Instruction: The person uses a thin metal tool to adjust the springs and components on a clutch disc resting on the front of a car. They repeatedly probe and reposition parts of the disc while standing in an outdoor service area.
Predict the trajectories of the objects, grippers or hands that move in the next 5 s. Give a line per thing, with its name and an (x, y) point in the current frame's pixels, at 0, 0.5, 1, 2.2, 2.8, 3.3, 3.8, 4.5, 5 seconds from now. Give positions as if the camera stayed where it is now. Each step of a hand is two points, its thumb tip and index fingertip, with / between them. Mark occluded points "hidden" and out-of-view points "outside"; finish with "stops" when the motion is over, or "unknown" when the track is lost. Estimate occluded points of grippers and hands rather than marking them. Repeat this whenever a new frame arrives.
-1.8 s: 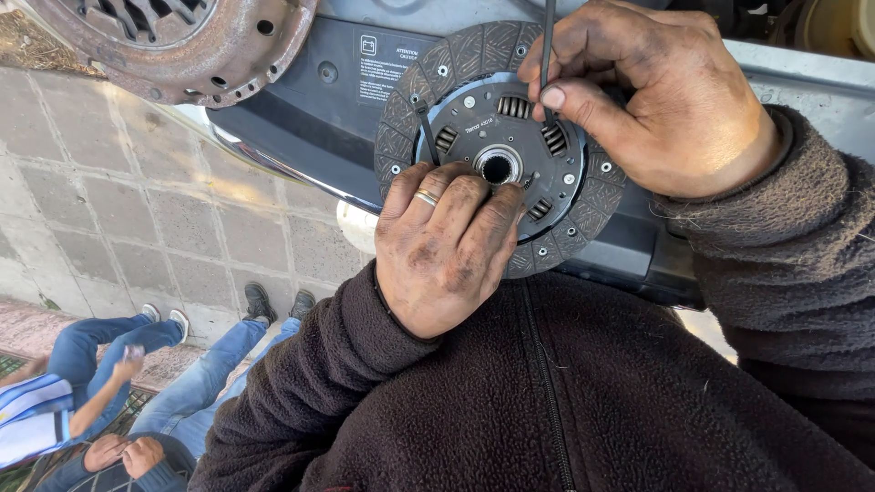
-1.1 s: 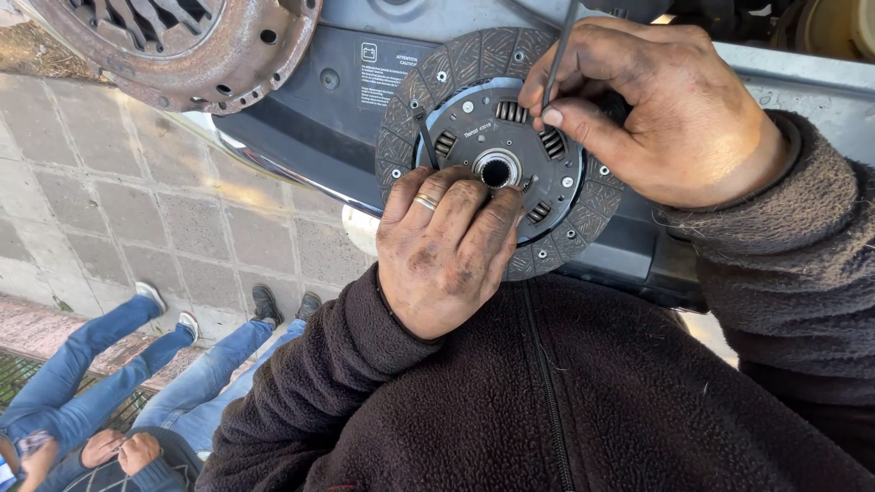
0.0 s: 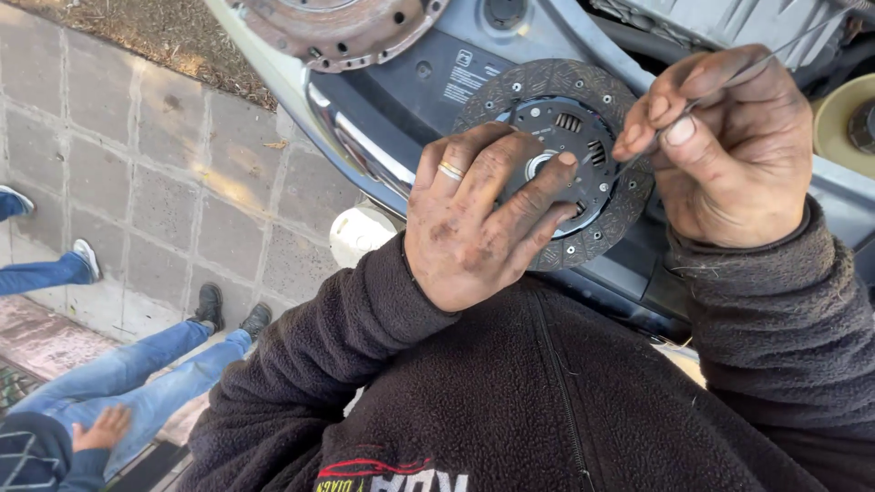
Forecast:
long black zip tie: (731, 79) (671, 79) (600, 132) (524, 135) (599, 119) (679, 153) (702, 217) (694, 162) (695, 181)
left hand: (566, 220)/(570, 158) (537, 235)/(584, 213) (541, 217)/(547, 190) (475, 223)/(462, 197) (488, 225)/(472, 203) (539, 231)/(536, 198) (544, 237)/(544, 209) (558, 233)/(556, 194) (558, 236)/(560, 202)
right hand: (674, 123)/(696, 102) (601, 160)/(614, 144) (589, 153)/(607, 139) (531, 152)/(542, 144) (530, 174)/(536, 167) (591, 194)/(600, 185) (590, 206)/(613, 201) (602, 195)/(626, 183) (598, 198)/(625, 191)

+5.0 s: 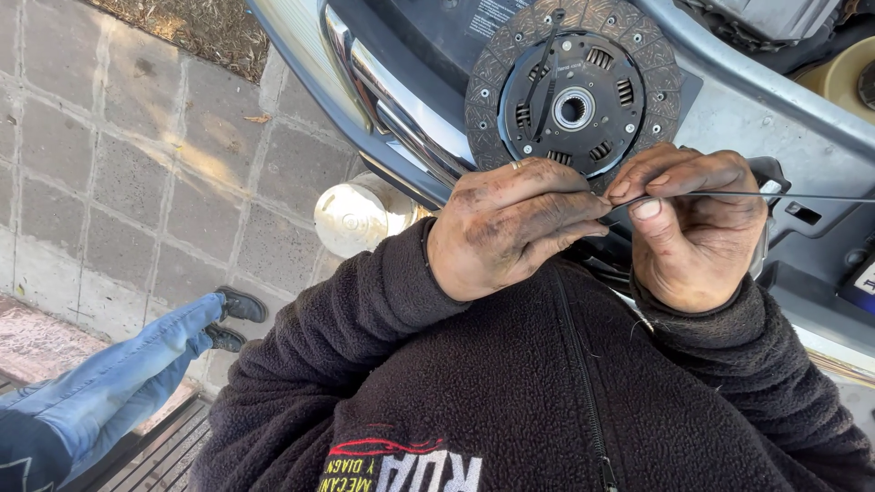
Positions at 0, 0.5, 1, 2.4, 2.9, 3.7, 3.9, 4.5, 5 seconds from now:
long black zip tie: (745, 194) (745, 191) (735, 153) (669, 251) (678, 254) (732, 206) (756, 169) (789, 104) (800, 108)
left hand: (595, 240)/(605, 206) (583, 221)/(597, 199) (580, 265)/(580, 222) (558, 288)/(553, 247) (554, 292)/(553, 247) (558, 298)/(555, 252) (561, 302)/(557, 256) (503, 209)/(502, 193) (559, 220)/(591, 186)
right hand: (634, 202)/(662, 196) (644, 213)/(659, 199) (689, 140)/(701, 141) (643, 166)/(641, 156) (644, 166)/(646, 156) (659, 142)/(667, 145) (669, 132)/(667, 127) (675, 117)/(668, 115) (682, 114)/(678, 107)

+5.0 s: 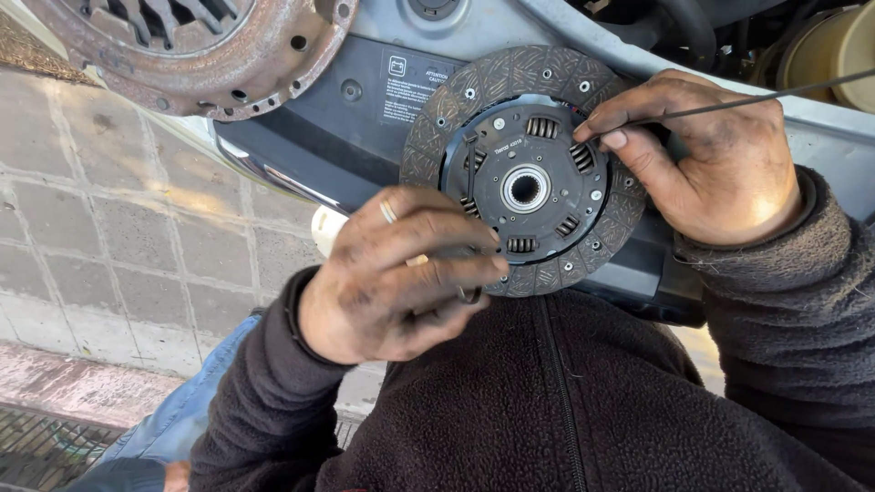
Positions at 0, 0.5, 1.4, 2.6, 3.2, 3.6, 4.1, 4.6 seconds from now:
long black zip tie: (731, 104) (716, 84) (623, 81) (632, 81) (682, 93) (725, 99) (755, 136) (757, 139)
left hand: (481, 288)/(496, 258) (571, 268)/(578, 211) (559, 203)/(586, 156) (564, 194)/(579, 151) (559, 192)/(571, 149) (562, 190)/(572, 150) (563, 194)/(573, 153) (572, 194)/(580, 156)
right hand: (607, 131)/(600, 125) (604, 131)/(602, 120) (610, 117)/(602, 107) (624, 122)/(614, 115) (621, 136)/(614, 131) (623, 134)/(615, 130) (626, 138)/(619, 127) (628, 145)/(615, 123)

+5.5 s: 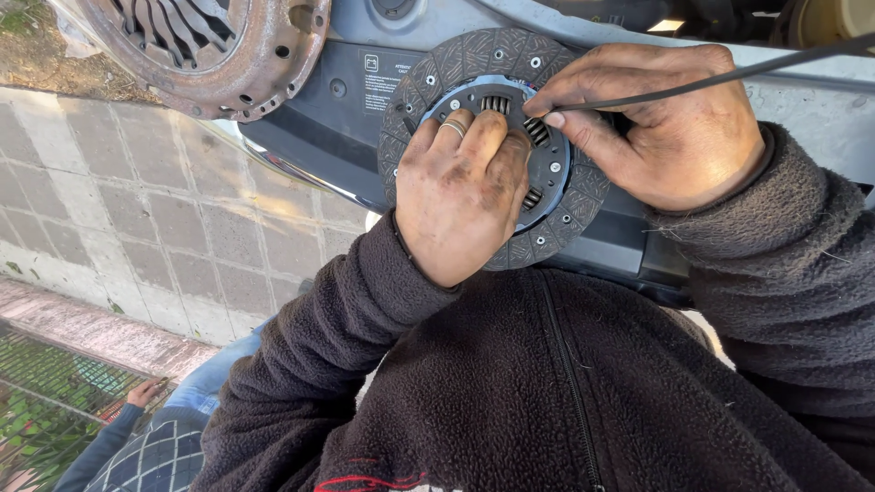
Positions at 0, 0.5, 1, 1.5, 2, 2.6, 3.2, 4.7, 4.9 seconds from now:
long black zip tie: (684, 90) (682, 84) (684, 97) (667, 131) (665, 113) (663, 93) (647, 91) (634, 39) (627, 38)
left hand: (522, 170)/(522, 140) (520, 172)/(521, 141) (517, 176)/(520, 137) (514, 181)/(514, 137) (517, 179)/(517, 140) (517, 150)/(500, 140) (503, 174)/(506, 119) (511, 138)/(524, 122) (520, 148)/(525, 124)
right hand: (559, 119)/(538, 99) (559, 114)/(540, 96) (551, 111)/(538, 96) (547, 117)/(537, 105) (552, 104)/(535, 96) (540, 105)/(526, 84) (547, 96)/(529, 77) (552, 101)/(544, 83) (552, 101)/(540, 77)

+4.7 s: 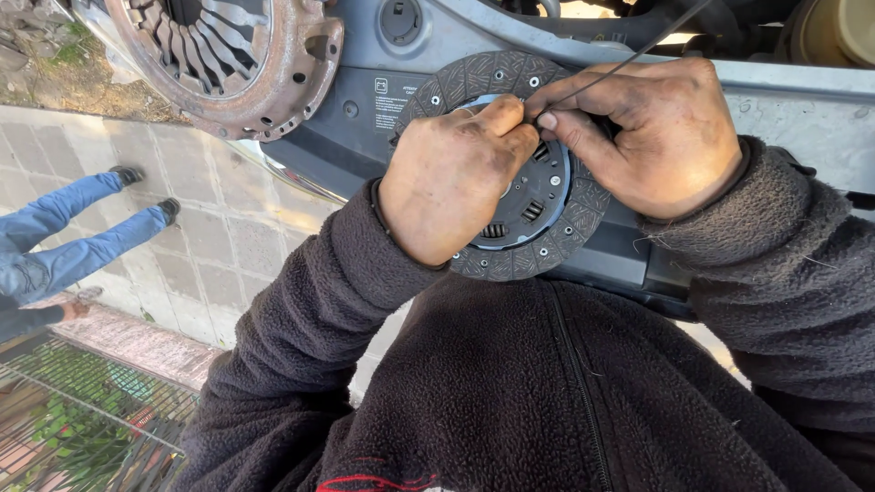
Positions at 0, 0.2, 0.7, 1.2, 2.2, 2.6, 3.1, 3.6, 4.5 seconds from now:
long black zip tie: (626, 61) (620, 61) (611, 57) (662, 90) (649, 91) (641, 79) (646, 75) (588, 71) (638, 59)
left hand: (512, 154)/(526, 139) (522, 163)/(528, 141) (510, 173)/(526, 137) (506, 179)/(523, 135) (509, 174)/(517, 141) (512, 182)/(517, 145) (522, 171)/(518, 144) (524, 166)/(518, 145) (517, 190)/(523, 157)
right hand: (551, 119)/(543, 102) (551, 119)/(539, 97) (548, 115)/(544, 104) (546, 106)/(535, 95) (557, 95)/(546, 97) (549, 91)/(542, 86) (548, 96)/(540, 87) (554, 108)/(546, 104) (550, 105)/(545, 101)

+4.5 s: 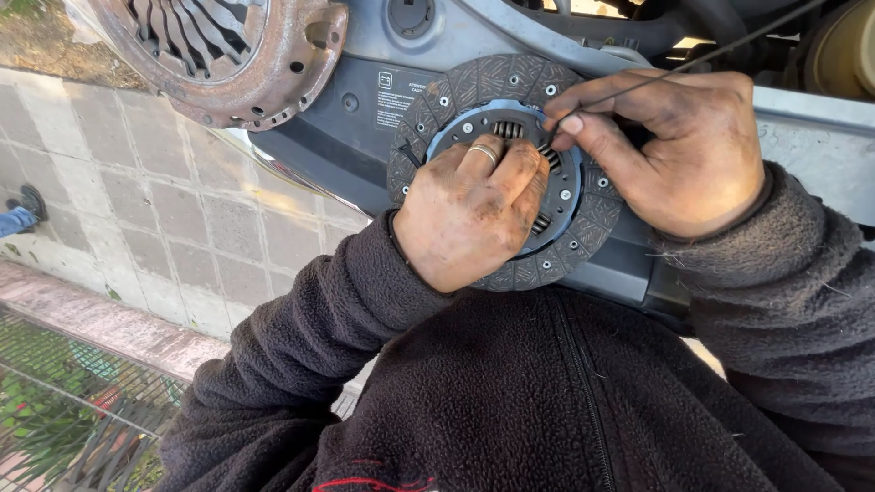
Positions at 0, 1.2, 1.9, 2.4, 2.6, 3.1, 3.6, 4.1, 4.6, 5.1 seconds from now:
long black zip tie: (670, 74) (680, 91) (666, 88) (664, 98) (665, 97) (665, 92) (661, 93) (656, 90) (667, 85) (674, 98)
left hand: (524, 198)/(533, 164) (521, 209)/(533, 150) (523, 212)/(535, 153) (522, 217)/(531, 153) (521, 218)/(530, 154) (520, 217)/(529, 154) (519, 216)/(528, 157) (524, 205)/(532, 157) (534, 200)/(531, 155) (525, 214)/(532, 152)
right hand: (570, 114)/(565, 110) (574, 113)/(563, 100) (570, 128)/(568, 110) (560, 130)/(560, 115) (558, 130)/(554, 112) (557, 124)/(552, 105) (551, 118)/(548, 96) (552, 119)/(547, 99) (553, 118)/(543, 99) (554, 124)/(549, 105)

